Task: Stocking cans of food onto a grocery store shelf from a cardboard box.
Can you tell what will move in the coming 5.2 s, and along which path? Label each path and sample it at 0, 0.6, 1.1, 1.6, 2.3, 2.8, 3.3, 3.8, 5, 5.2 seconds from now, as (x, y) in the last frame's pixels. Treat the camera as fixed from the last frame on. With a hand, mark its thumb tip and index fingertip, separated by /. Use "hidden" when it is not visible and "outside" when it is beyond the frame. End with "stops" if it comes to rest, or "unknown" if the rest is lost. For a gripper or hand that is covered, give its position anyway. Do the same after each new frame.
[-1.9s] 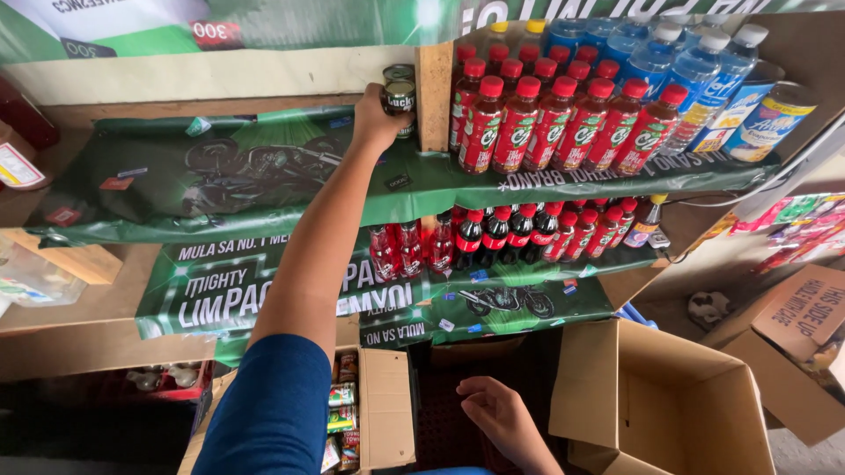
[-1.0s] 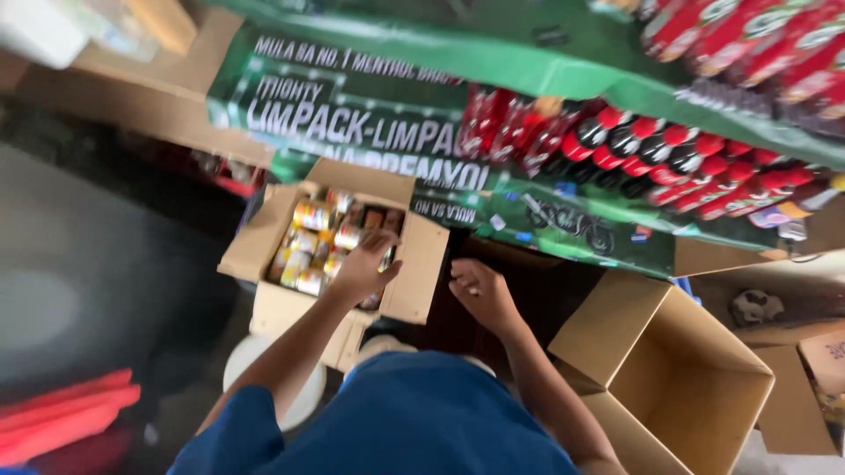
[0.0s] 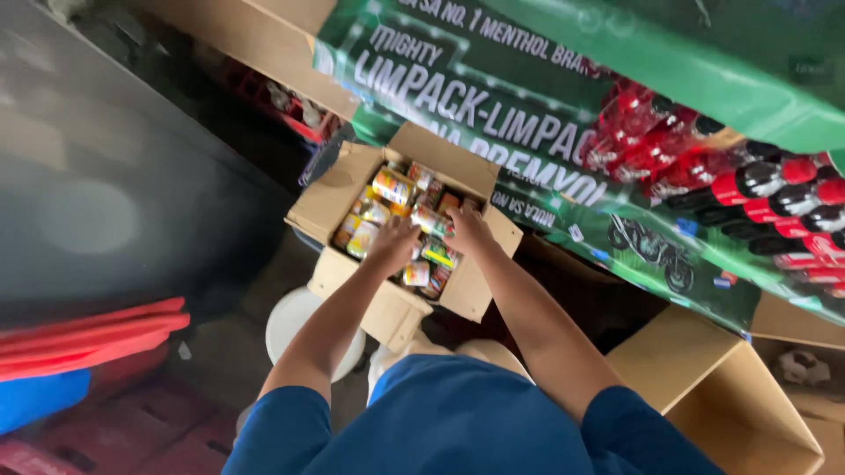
left hand: (411, 244)/(417, 227) (393, 196)/(408, 179) (404, 206)/(420, 192) (436, 274)/(446, 269) (448, 270)/(456, 262) (442, 273)/(457, 256) (443, 277)/(461, 253) (443, 275)/(461, 252) (444, 278)/(469, 258) (447, 275)/(474, 256)
right hand: (445, 238)/(448, 210) (445, 244)/(448, 215) (447, 245)/(451, 218) (449, 250)/(451, 221) (455, 236)/(462, 215) (463, 243)/(468, 220) (452, 242)/(454, 216) (451, 244)/(454, 215) (456, 244)/(460, 211) (453, 246)/(462, 214)

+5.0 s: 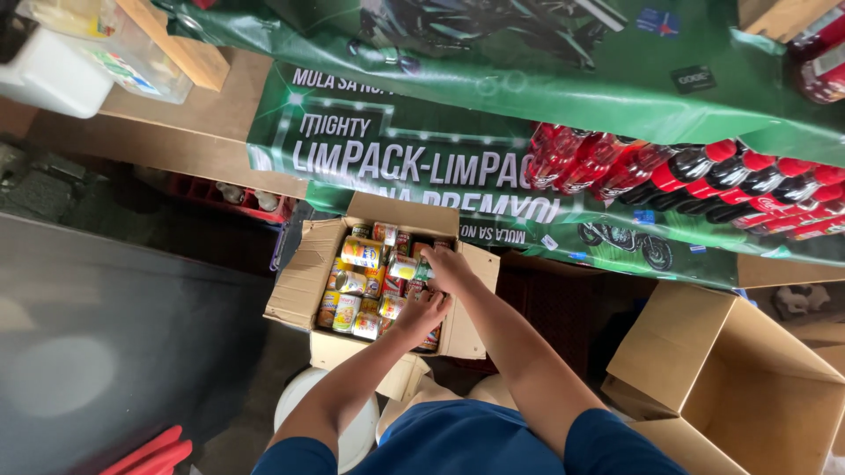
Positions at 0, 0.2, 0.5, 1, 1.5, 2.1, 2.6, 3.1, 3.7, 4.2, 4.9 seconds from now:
green Lucky 7 can: (425, 272) (425, 273) (439, 265) (509, 289) (630, 297) (718, 313) (727, 309) (711, 305) (661, 317) (674, 279) (762, 39)
green and yellow Young's Town sardine can: (420, 296) (425, 299) (432, 310) (452, 299) (537, 273) (572, 275) (571, 276) (594, 286) (582, 288) (565, 283) (517, 284)
left hand: (431, 321)/(447, 294) (432, 318)/(451, 292) (432, 325)/(441, 296) (473, 317)/(460, 282) (555, 304)/(543, 253) (592, 306)/(580, 251) (584, 304)/(575, 246) (599, 301)/(593, 256) (581, 293)/(584, 255) (579, 310)/(566, 252) (528, 310)/(513, 255)
right hand: (431, 283)/(425, 251) (428, 287)/(427, 253) (435, 281)/(440, 244) (497, 292)/(505, 267) (614, 306)/(635, 267) (693, 317)/(720, 271) (723, 314)/(737, 258) (694, 314)/(723, 280) (654, 329)/(661, 293) (645, 293)/(675, 247) (717, 43)/(786, 5)

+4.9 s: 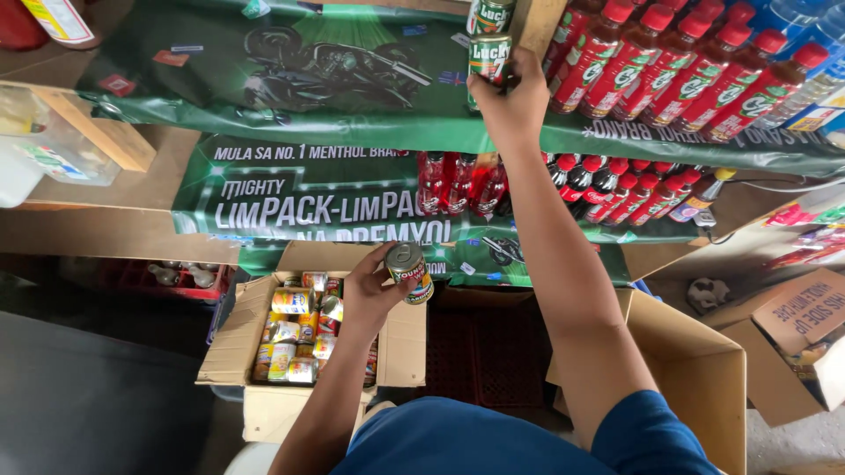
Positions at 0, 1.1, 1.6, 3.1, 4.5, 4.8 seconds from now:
green Lucky 7 can: (487, 70) (489, 41) (493, 40) (516, 30) stops
green and yellow Young's Town sardine can: (409, 272) (400, 270) (403, 273) (491, 102) (504, 69) (509, 67)
left hand: (413, 283)/(397, 244) (401, 281)/(388, 244) (404, 283)/(391, 246) (492, 109)/(482, 69) (502, 72)/(493, 43) (504, 70)/(497, 41)
right hand: (475, 78)/(502, 53) (472, 58)/(509, 40) (480, 60)/(522, 14) (501, 248)/(521, 224) (500, 350)/(505, 331) (498, 352)/(503, 332)

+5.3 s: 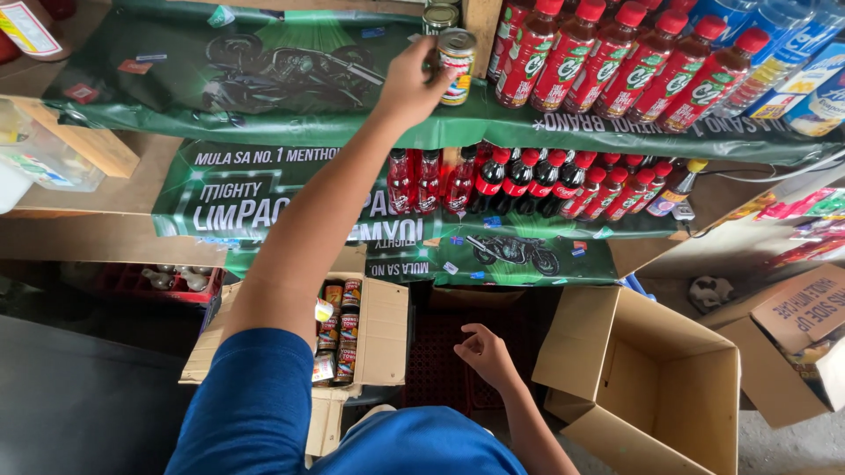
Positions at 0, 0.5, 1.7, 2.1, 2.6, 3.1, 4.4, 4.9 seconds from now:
green and yellow Young's Town sardine can: (454, 67) (474, 68) (484, 69) (465, 88) stops
left hand: (455, 70)/(446, 43) (474, 73)/(464, 45) (484, 77)/(470, 51) (442, 122)/(433, 96) (359, 354)/(359, 349) (320, 365)/(316, 362) (327, 360)/(326, 351) (333, 357)/(326, 348)
right hand: (457, 348)/(463, 329) (459, 348)/(466, 330) (453, 347)/(460, 329) (446, 347)/(449, 331) (393, 341)/(394, 325) (333, 351)/(330, 333) (334, 329)/(332, 318) (336, 330)/(332, 314)

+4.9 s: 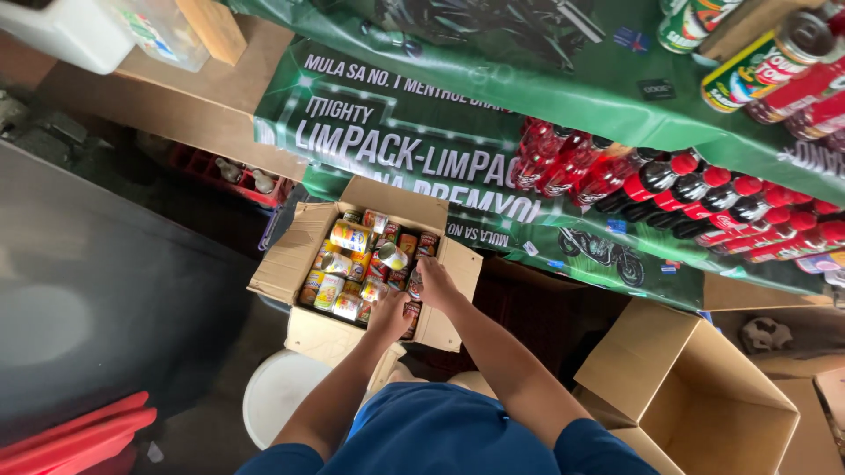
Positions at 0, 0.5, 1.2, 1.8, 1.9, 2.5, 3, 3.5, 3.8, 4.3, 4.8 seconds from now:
red Young's Town sardine can: (417, 281) (417, 285) (497, 269) (683, 112) (692, 92) (690, 55) (698, 57) (709, 58) (720, 59) (703, 102) (703, 102)
left hand: (411, 313)/(407, 302) (422, 303)/(410, 275) (503, 293)/(498, 261) (722, 140)/(720, 78) (730, 113)/(728, 53) (724, 65)/(723, 14) (727, 65)/(722, 10) (732, 68)/(726, 10) (740, 71)/(734, 7) (542, 234)/(546, 223) (396, 320)/(392, 301)
right hand: (419, 286)/(420, 270) (423, 293)/(421, 266) (501, 292)/(523, 260) (591, 310)/(612, 286) (594, 312)/(614, 289) (608, 323)/(630, 301) (608, 319)/(628, 298) (600, 314)/(622, 293) (594, 314)/(616, 291) (531, 300)/(548, 276) (433, 305)/(440, 285)

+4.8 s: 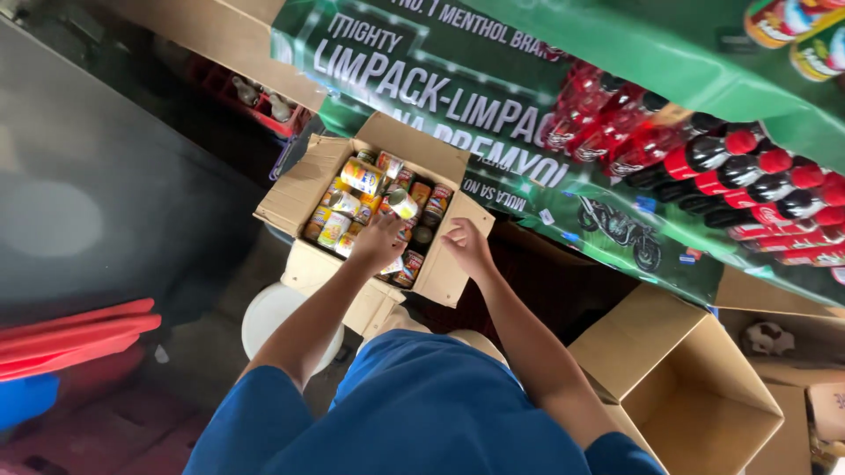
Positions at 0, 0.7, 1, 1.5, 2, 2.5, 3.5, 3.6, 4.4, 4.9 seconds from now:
red Young's Town sardine can: (408, 268) (408, 268) (407, 263) (419, 246) (419, 234) (415, 238) stops
left hand: (404, 245)/(403, 225) (396, 272)/(400, 255) (391, 268)/(396, 254) (402, 267)/(405, 250) (429, 251)/(422, 224) (426, 252)/(416, 227) (424, 250)/(412, 228) (424, 251)/(412, 230) (424, 249)/(412, 231) (422, 244)/(411, 231)
right hand: (443, 238)/(454, 220) (412, 266)/(420, 251) (412, 267)/(417, 258) (421, 252)/(430, 233) (419, 247)/(422, 223) (442, 215)/(450, 201) (449, 218)/(445, 199) (449, 218)/(445, 198) (444, 228)/(447, 199) (441, 232)/(446, 200)

